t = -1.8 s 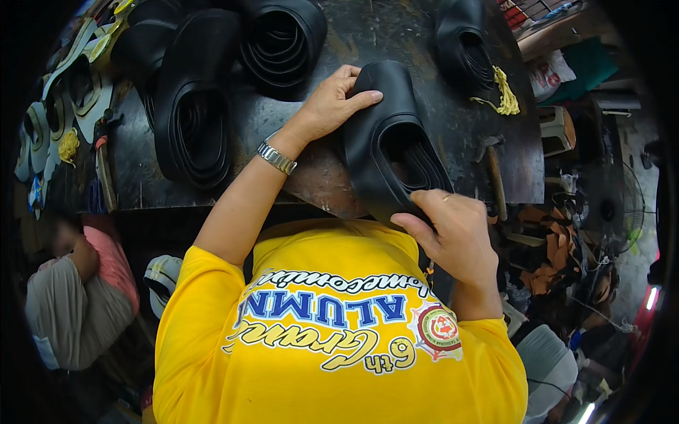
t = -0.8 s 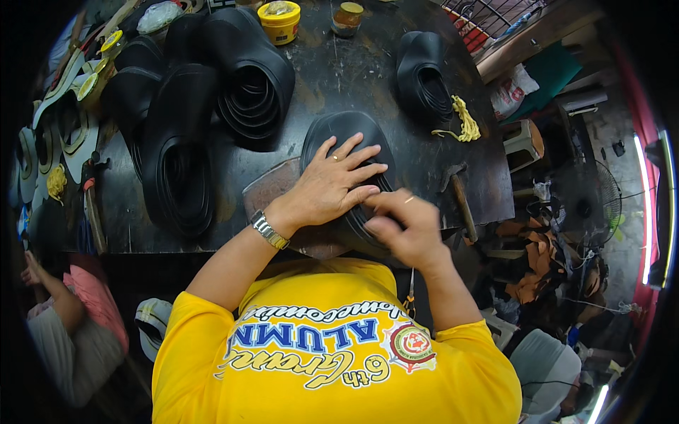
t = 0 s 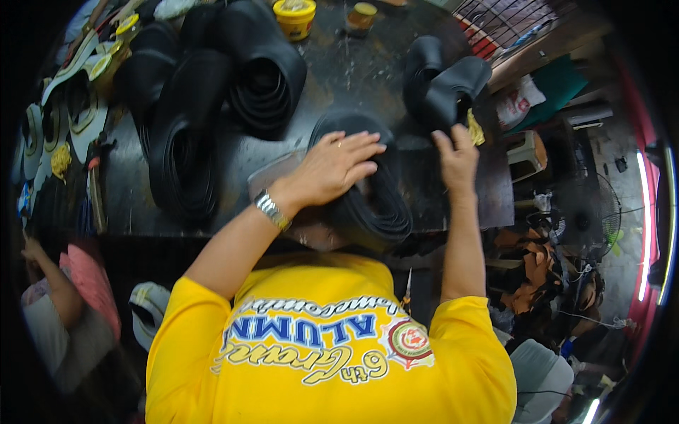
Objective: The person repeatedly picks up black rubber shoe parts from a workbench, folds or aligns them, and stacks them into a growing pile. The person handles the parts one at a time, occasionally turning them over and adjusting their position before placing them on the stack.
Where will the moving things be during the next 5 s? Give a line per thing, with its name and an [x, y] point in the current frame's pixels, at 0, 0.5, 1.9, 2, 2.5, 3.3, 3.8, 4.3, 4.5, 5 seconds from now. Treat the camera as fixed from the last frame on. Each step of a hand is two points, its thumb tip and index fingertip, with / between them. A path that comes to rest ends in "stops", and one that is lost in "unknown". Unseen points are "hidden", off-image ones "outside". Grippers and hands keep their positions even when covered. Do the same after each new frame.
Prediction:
black rubber shoe upper: [451, 95] [367, 173] [358, 165] [358, 165] [358, 165] [358, 165] [358, 165] hidden hidden hidden
black rubber shoe upper: hidden [429, 77] [429, 77] [429, 77] [428, 77] [385, 171] [430, 207] [372, 180] [365, 174] [355, 156]
left hand: [370, 168]/[379, 148] [349, 123]/[359, 124] [385, 193]/[391, 175] [386, 191]/[389, 175] [383, 187]/[389, 175] [361, 143]/[372, 136] [360, 136]/[376, 161] [366, 155]/[364, 140] [365, 147]/[349, 125] [340, 138]/[321, 108]
right hand: [432, 133]/[441, 129] [379, 265]/[387, 250] [425, 138]/[437, 123] [421, 125]/[436, 108] [422, 122]/[435, 108] [411, 258]/[411, 239] [460, 279]/[463, 256] [389, 273]/[388, 259] [388, 260]/[399, 234] [350, 235]/[361, 198]

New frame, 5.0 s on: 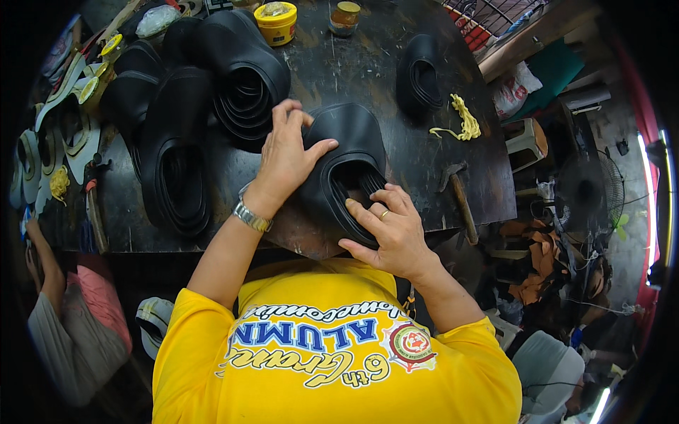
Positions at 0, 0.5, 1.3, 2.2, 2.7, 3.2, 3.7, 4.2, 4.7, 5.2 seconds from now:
black rubber shoe upper: [420, 72] [420, 72] [411, 74] [371, 182] [354, 166] [344, 160] stops
left hand: [330, 143]/[309, 114] [377, 191]/[385, 175] [373, 182]/[380, 167] [328, 129]/[350, 135] [331, 155]/[327, 140] [319, 147]/[307, 125] [362, 176]/[373, 155] [348, 159]/[354, 119] [352, 165]/[350, 153] [358, 169]/[361, 144]
right hand: [345, 242]/[354, 204] [426, 131]/[430, 119] [411, 111]/[422, 110] [386, 272]/[391, 255] [373, 255]/[390, 244] [349, 232]/[356, 202] [413, 147]/[415, 134] [411, 115]/[420, 96] [410, 112]/[418, 92] [401, 116]/[412, 108]

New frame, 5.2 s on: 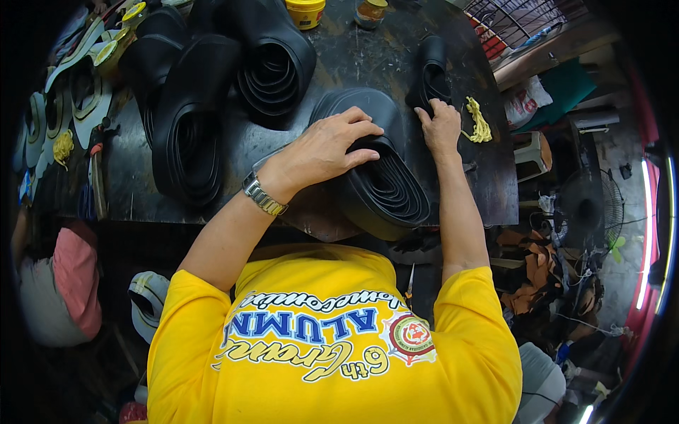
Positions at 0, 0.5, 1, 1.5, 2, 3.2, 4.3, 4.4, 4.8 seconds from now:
black rubber shoe upper: [430, 74] [453, 116] [435, 158] [389, 165] [383, 162] [328, 113] [328, 113] [328, 113] hidden
black rubber shoe upper: hidden [433, 151] [433, 151] [433, 151] [433, 151] [433, 151] [390, 133] [382, 137] [367, 132]
left hand: [374, 155]/[379, 132] [370, 153]/[383, 132] [371, 151]/[384, 132] [361, 148]/[379, 129] [342, 185]/[355, 173] [375, 160]/[389, 150] [346, 142]/[366, 141] [358, 154]/[364, 146] [340, 137]/[345, 141]
right hand: [417, 112]/[428, 105] [472, 144]/[464, 138] [453, 261]/[448, 234] [392, 275]/[388, 252] [391, 264]/[385, 235] [433, 159]/[444, 134] [380, 206]/[394, 178] [373, 209]/[385, 180] [350, 206]/[371, 154]

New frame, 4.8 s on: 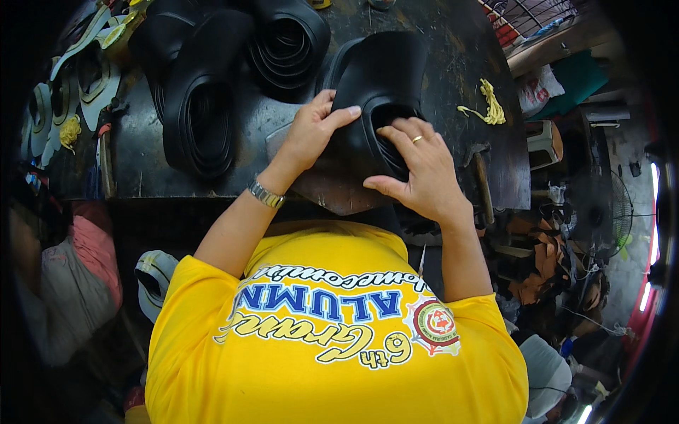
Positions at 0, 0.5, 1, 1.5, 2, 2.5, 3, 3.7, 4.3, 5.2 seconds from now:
stack of black rubber shoe uppers: [380, 122] [370, 112] [381, 104] [450, 74] [459, 72] stops
black rubber shoe upper: [384, 104] [371, 90] [378, 86] [448, 63] [430, 52] [428, 68] [420, 66] [482, 90] [469, 68] [457, 53]
left hand: [356, 110]/[360, 116] [411, 125]/[426, 114] [384, 84]/[399, 83] [308, 91]/[310, 71] [246, 97]/[242, 69] [332, 109]/[339, 87] [408, 91]/[414, 79] [445, 89]/[446, 79] [430, 51]/[422, 54] [421, 78]/[411, 71]
right hand: [365, 179]/[386, 128] [368, 175]/[382, 132] [385, 163]/[398, 119] [432, 112]/[448, 83] [385, 86]/[402, 58] [440, 81]/[458, 65] [411, 91]/[436, 74] [482, 114]/[484, 102] [471, 84]/[470, 77] [437, 96]/[456, 74]

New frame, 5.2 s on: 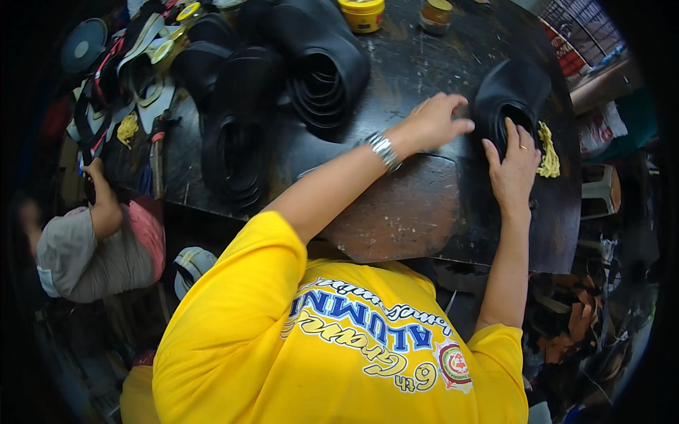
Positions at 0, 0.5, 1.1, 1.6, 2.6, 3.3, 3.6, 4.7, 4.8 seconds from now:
stack of black rubber shoe uppers: [320, 69] [319, 56] [349, 67] [379, 71] [383, 92] [368, 84] stops
black rubber shoe upper: [320, 53] [323, 44] [368, 68] [411, 93] [397, 94] [556, 136] [515, 140] [506, 107] [506, 105]
left hand: [470, 120]/[462, 110] [317, 106]/[297, 82] [320, 82]/[310, 78] [376, 74]/[379, 71] [354, 77]/[342, 65] [343, 74]/[293, 54] [490, 168]/[490, 108] [506, 108]/[481, 75] [506, 106]/[481, 72]
right hand: [487, 140]/[510, 116] [305, 100]/[313, 57] [367, 117]/[374, 76] [411, 150]/[415, 109] [417, 167]/[422, 154] [533, 191]/[542, 188] [479, 186]/[486, 181] [528, 118]/[527, 113] [527, 116]/[526, 110]

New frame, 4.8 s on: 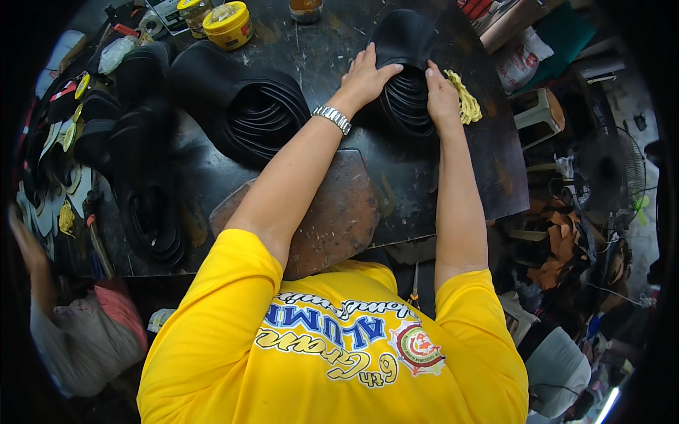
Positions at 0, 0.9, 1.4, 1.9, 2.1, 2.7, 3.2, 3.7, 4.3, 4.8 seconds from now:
stack of black rubber shoe uppers: [246, 105] [246, 103] [243, 102] [246, 101] [249, 100] [236, 112] [236, 117] [250, 115] [226, 114] [226, 114]
black rubber shoe upper: [403, 66] [384, 60] [384, 60] [384, 60] [384, 60] [384, 60] [384, 60] [384, 60] hidden hidden
black rubber shoe upper: [236, 91] [234, 91] [255, 97] [251, 99] [254, 98] [309, 44] [294, 63] stops
black rubber shoe upper: hidden hidden hidden hidden hidden [225, 101] [228, 105] [239, 104] [402, 91] [412, 78]
left hand: [402, 67]/[369, 42] [246, 106]/[210, 104] [225, 104]/[222, 102] [212, 103]/[214, 101] [221, 102]/[221, 100] [197, 105]/[201, 104] [189, 104]/[201, 109] [206, 112]/[203, 100] [372, 104]/[377, 88] [389, 73]/[376, 68]
right hand: [429, 69]/[428, 63] [289, 101]/[290, 83] [294, 155]/[294, 134] [297, 156]/[293, 144] [296, 154]/[295, 148] [332, 75]/[340, 65] [280, 105]/[285, 92] [292, 116]/[295, 102] [433, 143]/[442, 125] [446, 122]/[451, 112]

